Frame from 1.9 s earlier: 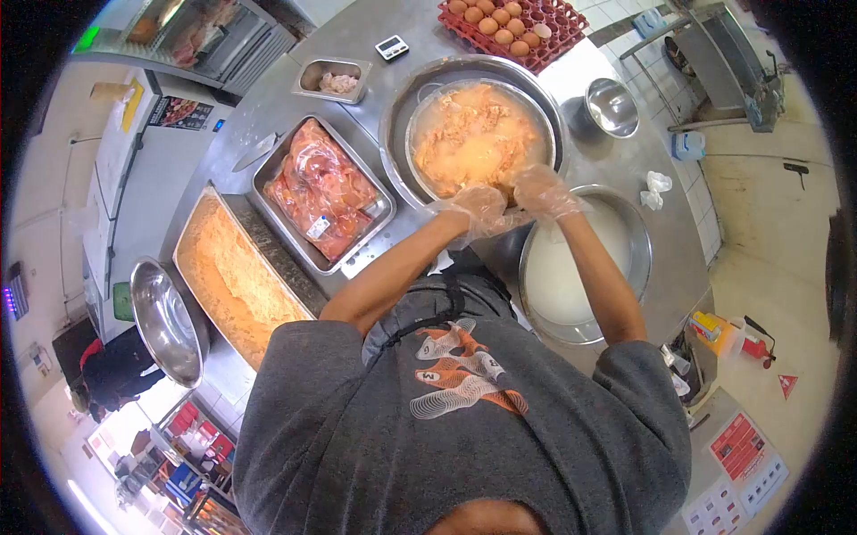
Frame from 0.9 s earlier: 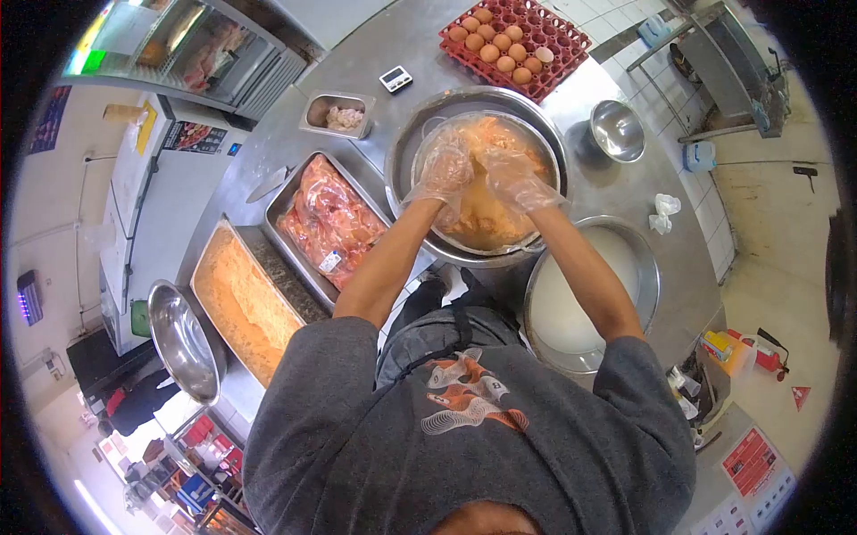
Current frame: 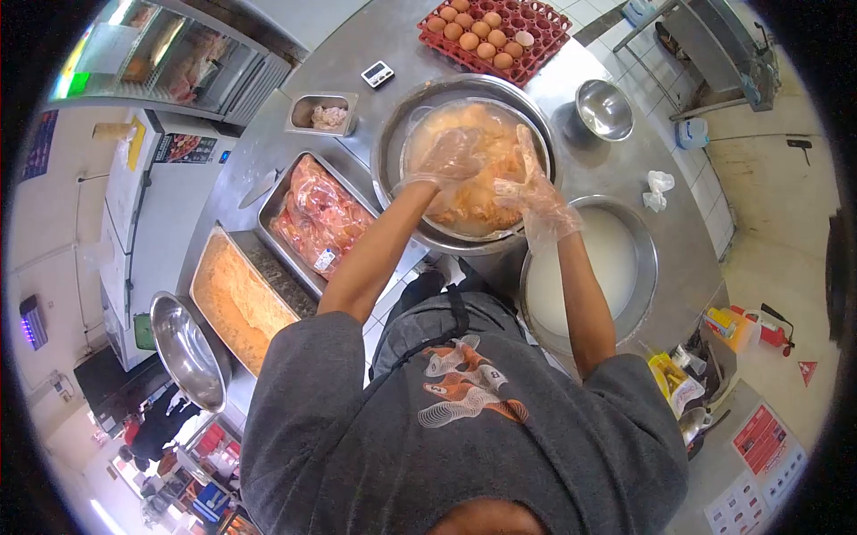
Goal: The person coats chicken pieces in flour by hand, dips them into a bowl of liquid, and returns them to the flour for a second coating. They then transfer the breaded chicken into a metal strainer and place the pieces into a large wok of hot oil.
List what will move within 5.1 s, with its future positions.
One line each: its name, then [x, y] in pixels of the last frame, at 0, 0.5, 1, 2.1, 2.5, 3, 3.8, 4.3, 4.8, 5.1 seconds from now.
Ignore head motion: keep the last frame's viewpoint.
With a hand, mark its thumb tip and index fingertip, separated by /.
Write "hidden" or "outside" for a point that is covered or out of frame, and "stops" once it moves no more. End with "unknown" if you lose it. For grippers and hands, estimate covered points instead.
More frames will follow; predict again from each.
batch of chicken pieces: [475, 171] [474, 166] [474, 166] [477, 166] [473, 166] [469, 163] [463, 171] stops
left hand: [479, 159]/[478, 134] [459, 198]/[455, 183] [461, 205]/[455, 191] [432, 118]/[423, 123] [422, 113]/[417, 120] [405, 106]/[405, 113] [394, 127]/[397, 135] [384, 143]/[386, 148] [373, 138]/[384, 145] [371, 147]/[377, 155]
right hand: [498, 183]/[524, 132] [498, 195]/[507, 191] [520, 213]/[534, 203] [533, 230]/[544, 232] [538, 237]/[540, 239] [526, 230]/[533, 233] [529, 226]/[526, 233] [526, 198]/[541, 201] [533, 182]/[546, 196] [550, 170]/[554, 185]

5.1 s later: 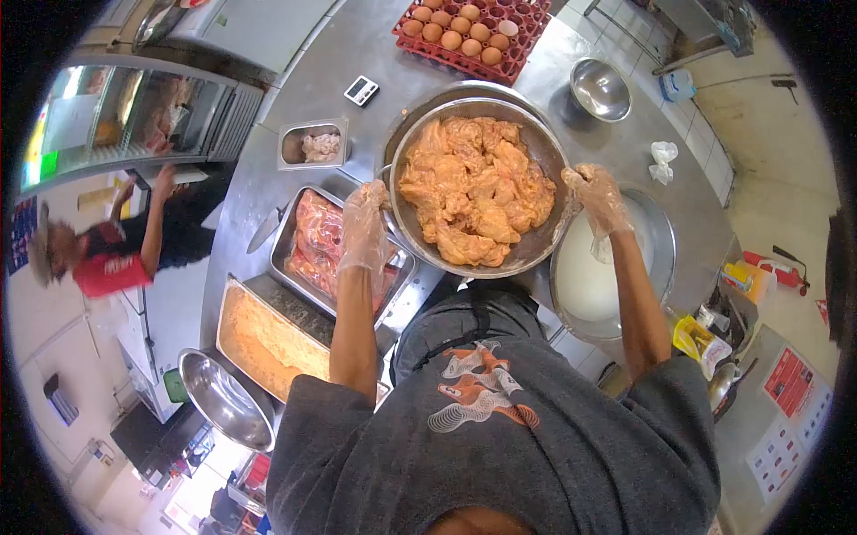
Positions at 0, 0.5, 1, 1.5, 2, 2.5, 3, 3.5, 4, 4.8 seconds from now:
left hand: [381, 180]/[388, 188] [383, 193]/[390, 205] [385, 211]/[394, 216] [384, 217]/[399, 228] [385, 219]/[397, 224] [376, 222]/[387, 227] [378, 224]/[386, 231] [392, 238]/[402, 244] [387, 236]/[397, 246] [386, 252]/[399, 249]
right hand: [567, 174]/[573, 187] [577, 153]/[584, 160] [569, 146]/[574, 156] [557, 134]/[568, 145] [559, 124]/[567, 127] [549, 121]/[558, 123] [548, 131]/[553, 136] [543, 130]/[556, 134] [550, 123]/[561, 130] [552, 119]/[565, 117]

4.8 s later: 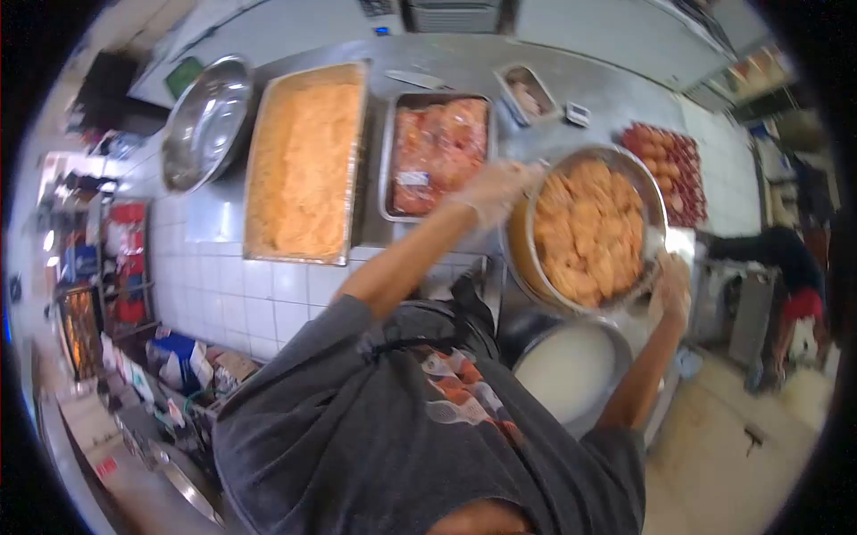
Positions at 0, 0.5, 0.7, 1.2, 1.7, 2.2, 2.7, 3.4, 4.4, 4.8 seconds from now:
round metal strainer with handles: [595, 227] [385, 105] [404, 104] [393, 81] [383, 81] [382, 88] [373, 123] [534, 116] [653, 287] [653, 287]
batch of chicken pieces: [589, 230] [402, 112] [418, 110] [402, 90] [393, 106] [394, 145] stops
left hand: [544, 177]/[535, 189] [281, 104]/[292, 90] [308, 127]/[309, 124] [317, 123]/[304, 123] [316, 118]/[306, 119] [308, 126]/[303, 127] [295, 137]/[290, 133] [437, 68]/[431, 74] [661, 271]/[651, 247] [568, 282]/[532, 176]
right hand: [657, 257]/[659, 266] [478, 84]/[494, 73] [510, 112]/[513, 80] [473, 90]/[467, 49] [459, 92]/[449, 53] [459, 104]/[455, 68] [462, 117]/[440, 90] [627, 155]/[643, 126] [733, 355]/[736, 343] [665, 320]/[680, 258]

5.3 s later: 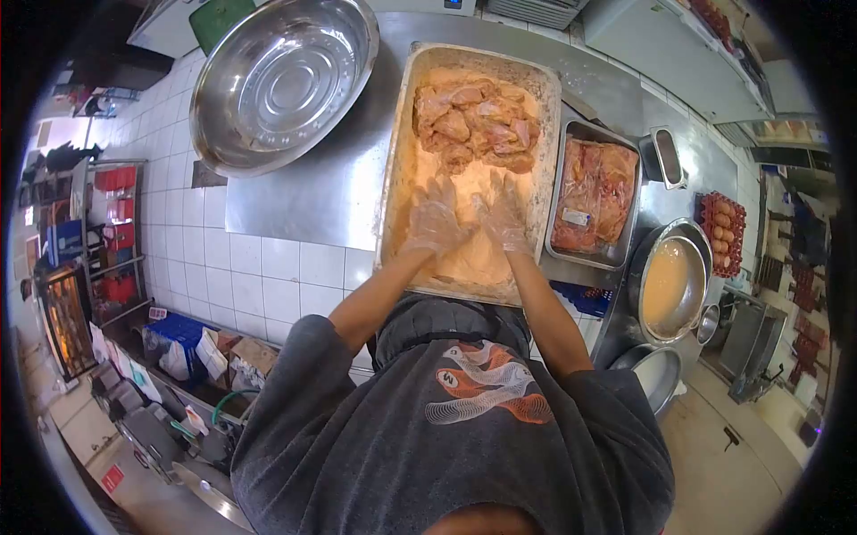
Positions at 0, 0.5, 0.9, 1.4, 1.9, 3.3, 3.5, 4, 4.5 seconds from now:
batch of chicken pieces: [475, 124] [475, 124] [475, 124] [486, 115] [488, 120] [465, 170] [482, 168] [487, 167] [474, 162]
left hand: [472, 224]/[443, 179] [466, 232]/[445, 234] [460, 144]/[478, 148] [492, 87]/[460, 66] [458, 72]/[469, 85] [440, 190]/[443, 160] [471, 182]/[472, 144] [459, 190]/[460, 150] [441, 220]/[415, 217]
right hand: [477, 200]/[498, 176] [482, 220]/[475, 228] [486, 160]/[479, 150] [533, 157]/[507, 146] [552, 136]/[532, 123] [512, 189]/[520, 180] [528, 201]/[537, 191] [514, 214]/[525, 196] [478, 234]/[492, 223]

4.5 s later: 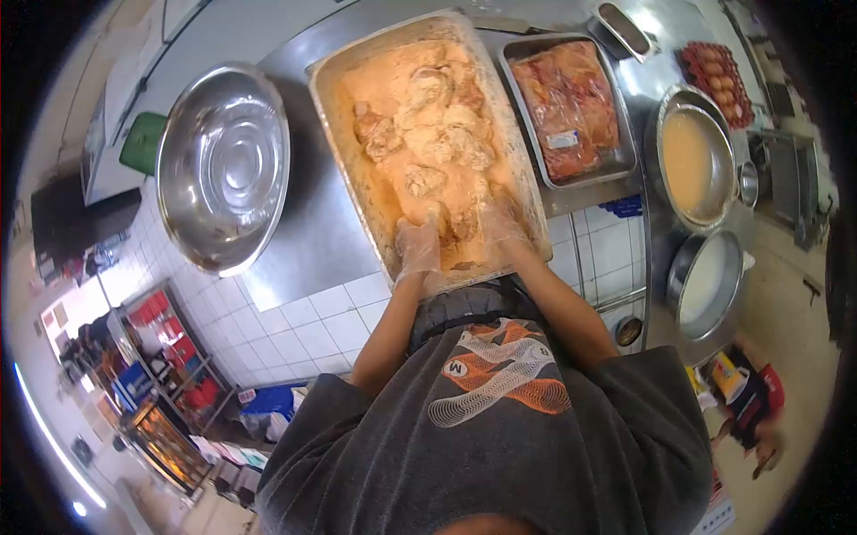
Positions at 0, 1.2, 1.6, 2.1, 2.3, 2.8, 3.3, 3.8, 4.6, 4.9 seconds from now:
left hand: [429, 208]/[405, 216] [383, 185]/[402, 175] [362, 154]/[373, 148] [418, 155]/[400, 155] [399, 188]/[402, 201] [363, 149]/[385, 126] [401, 149]/[404, 153] [414, 160]/[440, 152] [411, 165]/[420, 160] [407, 194]/[410, 207]
right hand: [473, 198]/[482, 180] [343, 99]/[343, 86] [345, 137]/[352, 144] [381, 131]/[379, 119] [379, 91]/[388, 78] [386, 76]/[396, 85] [374, 87]/[390, 93] [401, 91]/[424, 76] [412, 85]/[418, 113] [429, 90]/[437, 95]

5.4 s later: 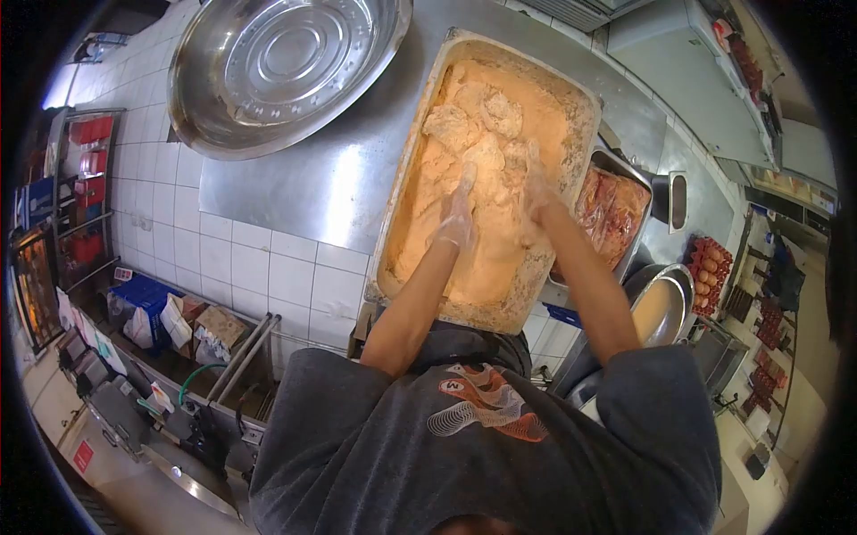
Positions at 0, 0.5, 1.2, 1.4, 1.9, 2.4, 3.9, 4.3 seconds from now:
batch of chicken pieces: [482, 158] [488, 154] [474, 167] [474, 184] [492, 167] [485, 157] [501, 138] [497, 155]
left hand: [473, 166]/[479, 176] [503, 184]/[471, 161] [475, 266]/[453, 261] [467, 242]/[460, 249] [462, 208]/[434, 199] [468, 156]/[435, 165] [488, 93]/[488, 102] [495, 120]/[458, 116]
right hand: [518, 151]/[514, 154] [560, 165]/[540, 161] [492, 238]/[501, 229] [505, 233]/[485, 227] [551, 223]/[512, 211] [546, 177]/[517, 165] [540, 94]/[522, 113] [537, 143]/[543, 136]

